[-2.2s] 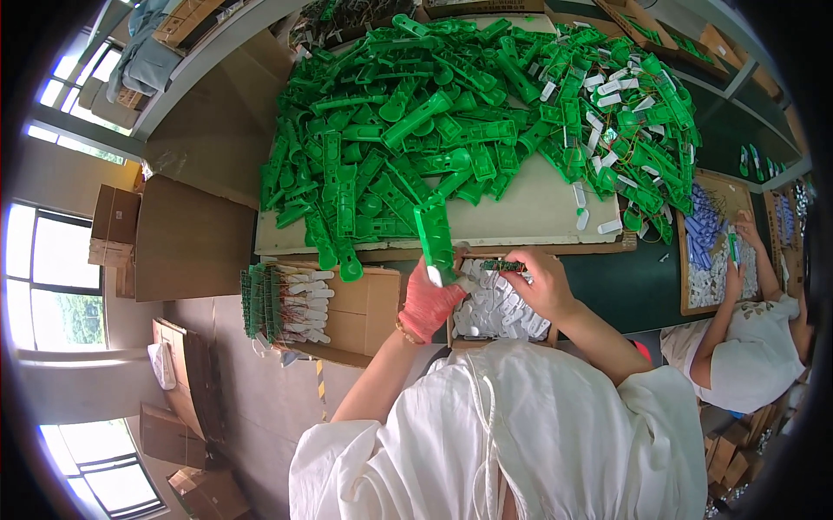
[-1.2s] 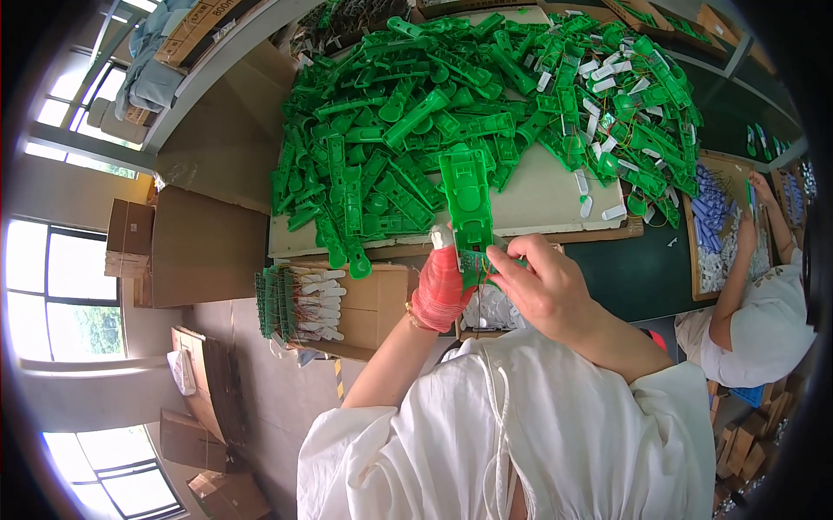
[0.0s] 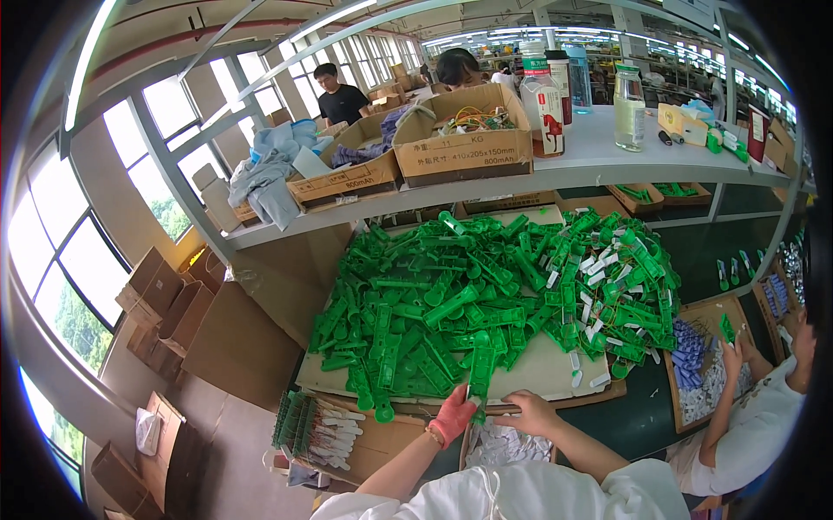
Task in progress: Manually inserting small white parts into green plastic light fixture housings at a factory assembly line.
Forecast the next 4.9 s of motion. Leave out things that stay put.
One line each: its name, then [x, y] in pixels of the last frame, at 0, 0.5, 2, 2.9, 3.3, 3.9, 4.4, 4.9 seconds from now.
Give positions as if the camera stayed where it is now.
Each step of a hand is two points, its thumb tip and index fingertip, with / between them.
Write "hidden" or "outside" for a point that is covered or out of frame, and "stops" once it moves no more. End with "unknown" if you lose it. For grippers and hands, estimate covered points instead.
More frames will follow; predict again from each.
green plastic housing: [480, 374] [499, 385] [475, 354] [503, 345] [506, 364] [518, 356] [519, 355] [557, 361]
small circuit board with wires: [479, 404] [495, 409] [477, 385] [501, 382] [503, 392] [506, 386] [508, 381] hidden
left hand: [478, 399]/[477, 384] [492, 411]/[493, 386] [475, 385]/[475, 358] [497, 387]/[497, 353] [501, 396]/[491, 365] [495, 396]/[493, 362] [500, 393]/[505, 363] [523, 371]/[541, 376]
right hand: [502, 419]/[505, 404] [498, 415]/[494, 406] [487, 387]/[479, 380] [511, 383]/[501, 368] [507, 397]/[503, 385] [501, 387]/[499, 377] [508, 379]/[506, 371] [550, 394]/[544, 390]

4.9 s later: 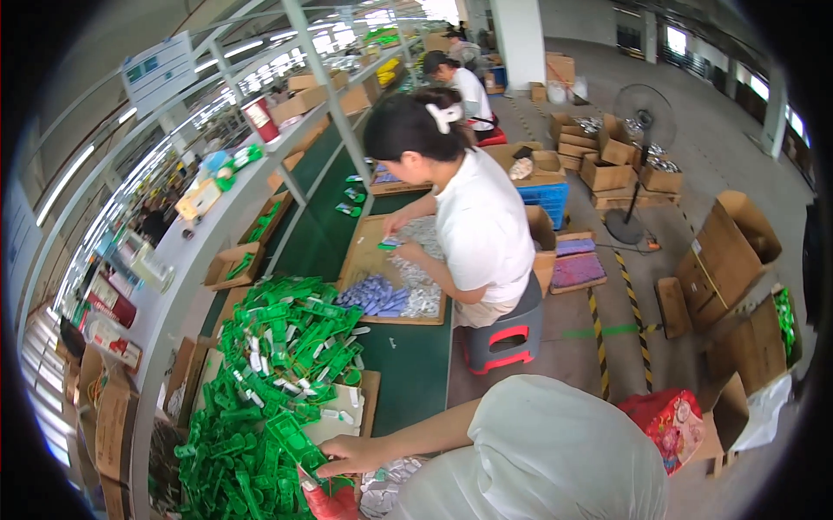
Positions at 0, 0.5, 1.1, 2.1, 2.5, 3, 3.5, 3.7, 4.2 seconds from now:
green plastic housing: [301, 450] [327, 392] [298, 405] hidden hidden hidden hidden hidden hidden
green plastic housing: hidden hidden hidden [298, 476] [315, 476] [332, 489] [316, 504] [322, 496] [325, 498]
small white plastic insert: hidden hidden hidden hidden [375, 479] [353, 490] [341, 499] [343, 502] [344, 506]
left hand: [304, 478]/[317, 461] [310, 471]/[322, 450] [319, 508]/[331, 489] [286, 483]/[297, 485] [309, 491]/[311, 486] [370, 498]/[346, 489] [346, 507]/[333, 496] [366, 499]/[329, 500] [370, 501]/[320, 499]
right hand: [319, 472]/[323, 469] [328, 398]/[337, 410] [308, 422]/[302, 419] [385, 479]/[382, 474] [377, 481]/[377, 479] [356, 501]/[349, 495] [341, 497]/[344, 496] [337, 497]/[341, 494] [341, 506]/[350, 502]

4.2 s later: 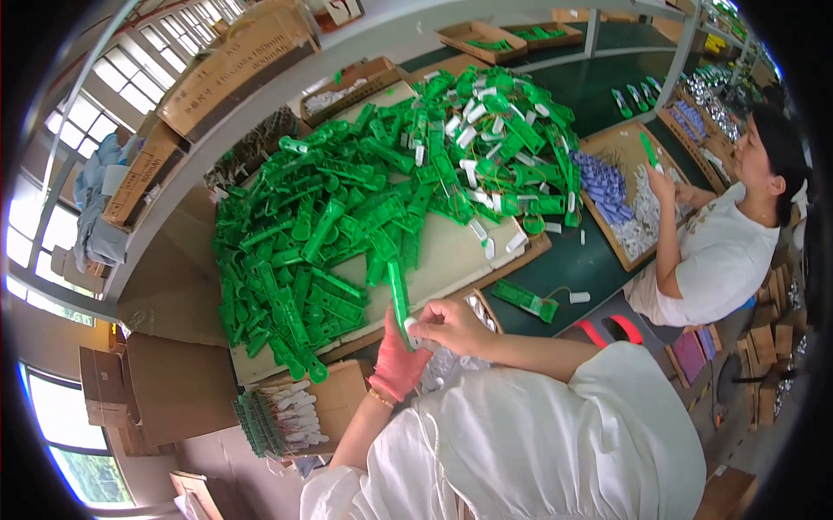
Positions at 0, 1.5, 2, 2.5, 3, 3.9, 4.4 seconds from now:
green plastic housing: [400, 302] [432, 314] [388, 323] [373, 334] [382, 306] [414, 285] [400, 282]
small white plastic insert: [413, 330] [443, 343] [398, 346] [381, 361] [394, 340] hidden hidden
small circuit board with wires: hidden hidden hidden [455, 334] [437, 321] [431, 322] [418, 318]
left hand: [433, 344]/[394, 298] [461, 359]/[428, 313] [410, 356]/[387, 330] [407, 354]/[395, 339] [431, 333]/[409, 306] [410, 310]/[425, 293] [394, 308]/[418, 283]
right hand: [412, 328]/[420, 330] [447, 341]/[453, 343] [446, 322]/[449, 329] [464, 336]/[464, 329] [451, 323]/[449, 315] [446, 322]/[435, 305] [442, 318]/[429, 302]

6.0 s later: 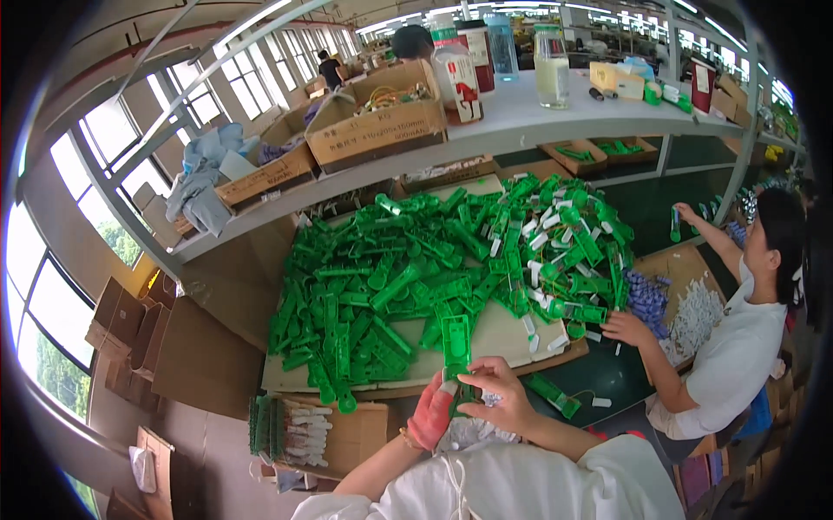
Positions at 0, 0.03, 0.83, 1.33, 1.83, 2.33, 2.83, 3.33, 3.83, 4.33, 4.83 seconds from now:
green plastic housing: [458, 360] [455, 359] [481, 354] [498, 355] [499, 363] [500, 366] [501, 366] [489, 355] [478, 355] [480, 349] [506, 359]
small white plastic insert: hidden hidden hidden hidden hidden hidden [482, 379] [475, 371] [465, 369] [466, 369] [503, 380]
small circuit board with wires: [466, 389] [462, 386] [484, 385] [495, 390] [492, 396] [496, 395] [492, 394] [485, 386] [474, 380] [479, 379] hidden
left hand: [449, 386]/[461, 366] [448, 386]/[461, 367] [483, 389]/[480, 360] [489, 395]/[489, 354] [487, 403]/[488, 366] [488, 403]/[488, 360] [482, 389]/[497, 360] [491, 391]/[488, 361] [470, 388]/[481, 368] [459, 372]/[488, 364] [505, 399]/[482, 358]
right hand: [465, 403]/[464, 377] [469, 398]/[469, 369] [489, 391]/[485, 363] [507, 394]/[496, 370] [500, 401]/[493, 379] [502, 394]/[496, 373] [496, 383]/[493, 374] [494, 395]/[499, 377] [485, 388]/[487, 374] [499, 376]/[501, 358] [508, 378]/[495, 356]

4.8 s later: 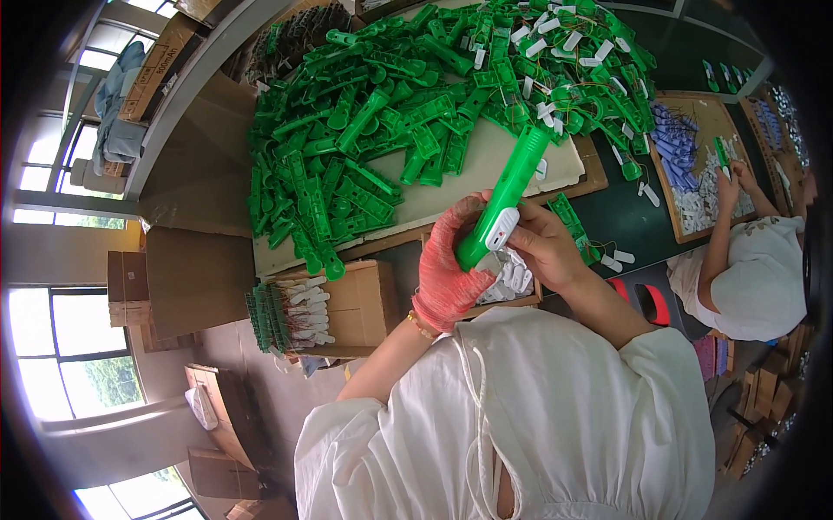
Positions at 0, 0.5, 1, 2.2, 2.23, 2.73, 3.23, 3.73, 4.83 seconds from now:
green plastic housing: [505, 198] [511, 191] [622, 134] hidden hidden hidden hidden hidden hidden
green housing with white insert and wiring: hidden hidden hidden [597, 172] [596, 170] [579, 183] [569, 186] [552, 185] [613, 170]
left hand: [506, 258]/[470, 199] [508, 248]/[496, 207] [465, 265]/[470, 236] [519, 274]/[531, 252] [519, 275]/[531, 252] [555, 268]/[556, 212] [566, 244]/[584, 222] [557, 239]/[564, 194] [509, 270]/[500, 235]
right hand: [509, 227]/[488, 195] [516, 219]/[504, 203] [616, 149]/[610, 149] [621, 187]/[584, 177] [621, 188]/[584, 177] [582, 223]/[572, 187] [586, 210]/[576, 182] [587, 212]/[573, 179] [642, 153]/[600, 131]

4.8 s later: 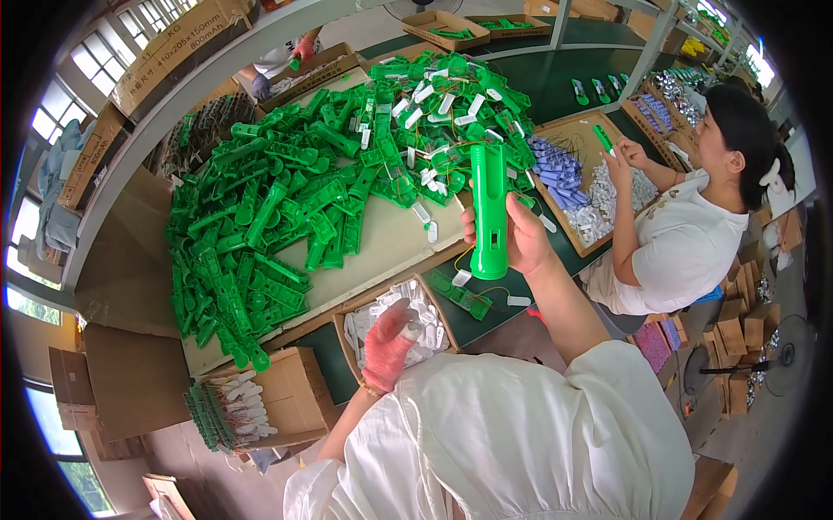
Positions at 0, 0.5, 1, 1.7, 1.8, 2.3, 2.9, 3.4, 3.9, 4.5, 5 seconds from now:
green housing with white insert and wiring: [489, 212] [499, 204] [510, 204] [528, 225] [535, 227] [530, 234] [471, 262] [454, 264] [439, 266] [444, 264] [448, 260]
left hand: [417, 328]/[403, 299] [419, 332]/[412, 309] [424, 343]/[422, 318] [425, 352]/[428, 328] [426, 351]/[429, 329] [425, 353]/[429, 327] [458, 322]/[447, 266] [456, 313]/[444, 279] [413, 291]/[412, 255] [429, 292]/[425, 257] [436, 288]/[431, 252]
right hand: [513, 188]/[472, 181] [524, 186]/[490, 175] [534, 195]/[507, 178] [552, 208]/[515, 190] [553, 209]/[518, 192] [552, 220]/[518, 210] [476, 276]/[488, 222] [462, 280]/[470, 242] [456, 279]/[461, 245] [457, 276]/[461, 238] [453, 274]/[462, 236]

